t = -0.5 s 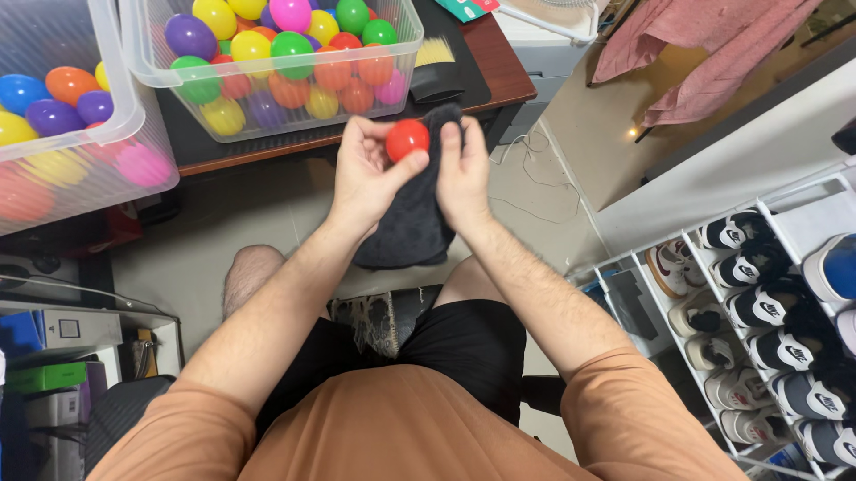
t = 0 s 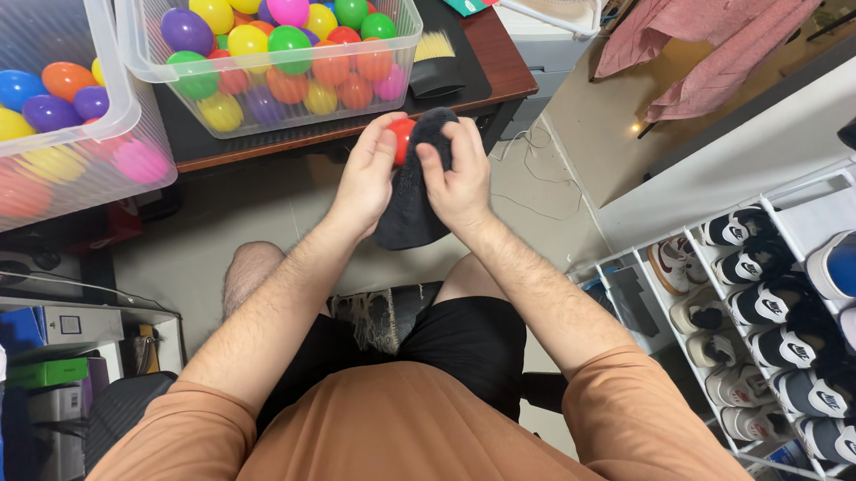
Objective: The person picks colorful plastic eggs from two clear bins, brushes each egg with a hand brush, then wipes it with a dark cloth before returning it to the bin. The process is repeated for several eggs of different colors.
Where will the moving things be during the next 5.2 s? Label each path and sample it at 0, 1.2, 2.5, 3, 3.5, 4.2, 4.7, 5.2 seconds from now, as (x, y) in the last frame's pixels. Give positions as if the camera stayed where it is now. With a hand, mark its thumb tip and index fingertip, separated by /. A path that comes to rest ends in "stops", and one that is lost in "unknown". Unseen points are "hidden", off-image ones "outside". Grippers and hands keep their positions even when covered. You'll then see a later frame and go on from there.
red plastic ball: (403, 139) (416, 138) (424, 149) (329, 13) (348, 10) stops
dark cloth: (415, 190) (419, 202) (435, 197) (391, 208) (190, 212) (82, 231) (449, 128) (505, 89)
orange plastic ball: hidden hidden hidden outside outside outside outside (421, 12)
left hand: (387, 129)/(407, 115) (420, 158)/(404, 122) (434, 175)/(421, 134) (365, 31)/outside outside outside (361, 34)/outside (426, 55)/outside
right hand: (423, 143)/(438, 128) (459, 119)/(452, 116) (465, 113)/(441, 120) (430, 97)/(420, 110) (212, 89)/(227, 89) (99, 90)/(126, 82) outside/(499, 12) (489, 70)/(505, 44)

